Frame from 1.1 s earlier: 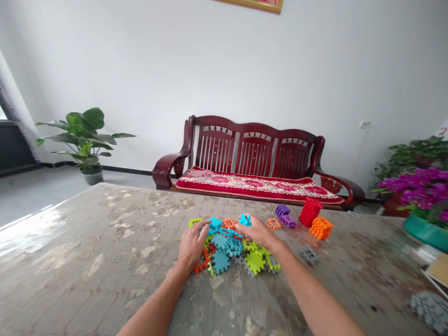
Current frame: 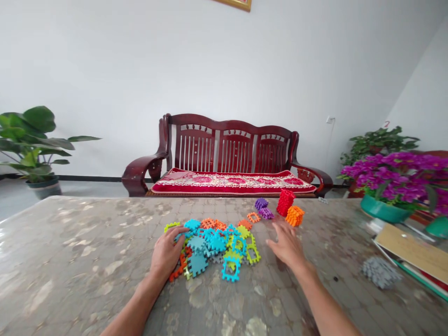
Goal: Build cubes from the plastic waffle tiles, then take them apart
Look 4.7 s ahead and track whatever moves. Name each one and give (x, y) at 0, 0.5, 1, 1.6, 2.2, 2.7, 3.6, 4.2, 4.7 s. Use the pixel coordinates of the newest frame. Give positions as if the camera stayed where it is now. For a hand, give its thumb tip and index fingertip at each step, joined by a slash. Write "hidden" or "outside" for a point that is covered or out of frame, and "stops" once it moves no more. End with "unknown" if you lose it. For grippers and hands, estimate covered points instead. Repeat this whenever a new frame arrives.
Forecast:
small stack of gray waffle tiles: (274, 238) (269, 235) (217, 269) stops
stack of magenta-purple waffle tiles: (265, 214) (265, 214) (265, 213) (264, 216) (232, 219) (208, 233) (205, 242) stops
stack of dark purple waffle tiles: (261, 204) (261, 204) (261, 204) (261, 204) (261, 204) (261, 204) (261, 204) (257, 204) (210, 211)
left hand: (184, 235)/(189, 231) (184, 235)/(188, 231) (183, 235)/(188, 231) (182, 234)/(187, 230) (181, 230)/(187, 228) (178, 228)/(188, 225) (189, 232)/(196, 231) (178, 227)/(186, 229) (169, 227)/(178, 224)
right hand: (269, 239)/(270, 224) (262, 238)/(261, 231) (263, 217)/(264, 207) (264, 219)/(266, 213) (228, 226)/(230, 218) (215, 234)/(204, 222) (252, 217)/(249, 209) (255, 208)/(257, 199) (205, 218)/(206, 202)

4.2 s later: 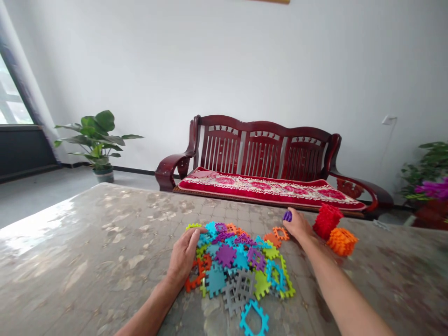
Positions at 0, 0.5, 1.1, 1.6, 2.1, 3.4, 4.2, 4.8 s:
stack of dark purple waffle tiles: (288, 217) (235, 219) (250, 228) (248, 255) (239, 263) (239, 263) hidden hidden
stack of orange waffle tiles: (342, 242) (342, 242) (342, 242) (342, 242) (342, 242) (336, 244) (223, 236) (232, 240)
left hand: (200, 231)/(207, 234) (190, 229)/(200, 227) (211, 242)/(216, 233) (206, 241)/(213, 235) (206, 240)/(210, 234) (206, 240)/(211, 236) (208, 242)/(212, 224) (216, 249)/(220, 236)
right hand: (285, 221)/(288, 210) (229, 226)/(231, 207) (241, 232)/(242, 223) (255, 230)/(256, 226) (271, 239)/(269, 225) (330, 248)/(338, 235) (239, 248)/(217, 220) (247, 247)/(234, 232)

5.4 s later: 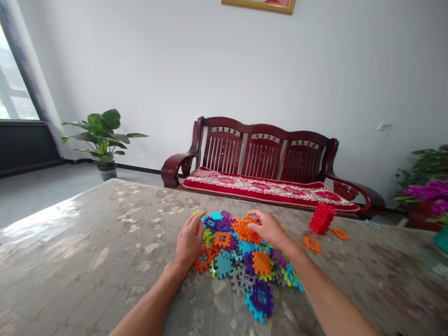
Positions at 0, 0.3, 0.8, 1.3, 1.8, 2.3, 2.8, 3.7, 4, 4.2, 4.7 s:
stack of red waffle tiles: (322, 218) (322, 218) (322, 218) (322, 218) (322, 218) (322, 218) (322, 218) (321, 218) (321, 221) (283, 230) (234, 231)
orange waffle window tile: (340, 233) (340, 233) (340, 233) (339, 231) (335, 242) hidden hidden hidden hidden hidden hidden
left hand: (201, 223)/(206, 213) (197, 224)/(204, 213) (211, 229)/(215, 221) (183, 217)/(186, 213) (195, 221)/(197, 219) (198, 222)/(201, 221) (199, 222)/(202, 220) (199, 224)/(200, 222) (199, 224)/(201, 222) (199, 223)/(202, 221) (203, 224)/(210, 220)
right hand: (250, 225)/(247, 214) (254, 225)/(246, 215) (302, 245)/(297, 234) (339, 239)/(342, 231) (336, 247)/(335, 247) (294, 240)/(287, 229) (300, 241)/(297, 232) (319, 217)/(326, 205) (314, 224)/(322, 210) (283, 237)/(280, 215) (242, 239)/(224, 218)

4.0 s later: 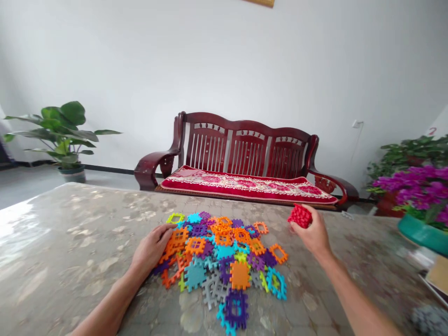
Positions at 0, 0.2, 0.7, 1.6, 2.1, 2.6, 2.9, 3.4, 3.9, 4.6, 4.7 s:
stack of red waffle tiles: (300, 217) (261, 230) (209, 236) (238, 229) (232, 232) (237, 232) (237, 232) (237, 232) hidden hidden hidden
small stack of red waffle tiles: hidden (298, 222) (298, 222) (298, 222) (298, 222) (298, 222) (299, 221) (293, 222) (240, 227) (207, 232) (207, 233)
left hand: (171, 230)/(176, 227) (170, 229)/(176, 226) (171, 231)/(183, 225) (188, 236)/(194, 233) (199, 243)/(205, 236) (192, 236)/(192, 235) (184, 231)/(186, 228) (169, 224)/(176, 226) (172, 224)/(180, 226) (194, 238)/(201, 232) (192, 235)/(199, 233)
right hand: (293, 220)/(301, 206) (261, 238)/(259, 215) (216, 245)/(197, 222) (237, 229)/(230, 222) (236, 236)/(224, 214) (264, 225)/(261, 217) (295, 219)/(308, 209) (291, 225)/(293, 215) (242, 237)/(233, 209) (211, 242)/(204, 208) (212, 241)/(203, 211)

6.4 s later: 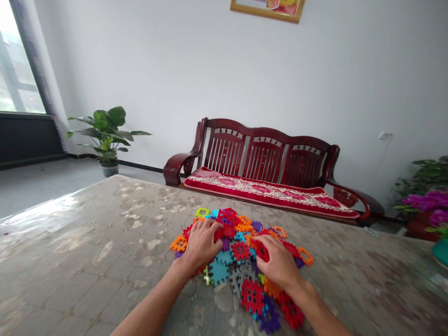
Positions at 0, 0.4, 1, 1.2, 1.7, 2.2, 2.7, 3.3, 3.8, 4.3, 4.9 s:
pile of multicolored waffle tiles: (242, 259) (242, 259) (242, 260) (243, 261) (246, 260) (247, 259) (248, 265) (246, 266) (247, 263) (247, 262) (240, 263)
left hand: (216, 240)/(222, 230) (211, 231)/(219, 224) (229, 242)/(228, 229) (232, 260)/(237, 238) (234, 242)/(236, 228) (189, 282)/(197, 231) (193, 250)/(200, 229) (212, 317)/(229, 255) (224, 282)/(234, 245) (223, 246)/(230, 228) outside/(255, 264)
right hand: (262, 258)/(253, 239) (285, 240)/(280, 229) (254, 277)/(255, 242) (250, 281)/(247, 247) (269, 248)/(262, 238) (222, 213)/(226, 208) (206, 228)/(203, 221) (247, 221)/(246, 216) (230, 228)/(229, 232) unknown

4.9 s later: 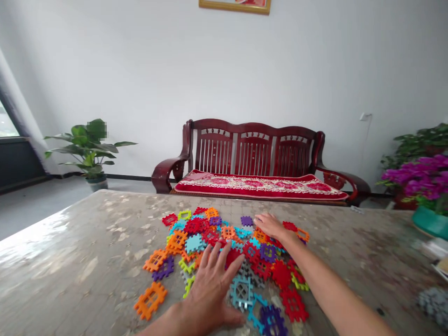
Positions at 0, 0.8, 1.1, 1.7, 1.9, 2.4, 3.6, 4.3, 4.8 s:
left hand: (237, 328)/(243, 258) (244, 260)/(253, 241) (236, 241)/(243, 224) (277, 319)/(277, 270) (278, 294)/(281, 260) (276, 266)/(283, 241) (242, 261)/(244, 236) (245, 232)/(247, 225) (225, 231)/(222, 220)
right hand: (255, 220)/(253, 217) (247, 222)/(244, 231) (260, 210)/(253, 214) (276, 229)/(274, 226) (271, 229)/(268, 227) (278, 220)/(268, 236) (298, 261)/(291, 242) (275, 228)/(273, 223) (274, 224)/(275, 221)

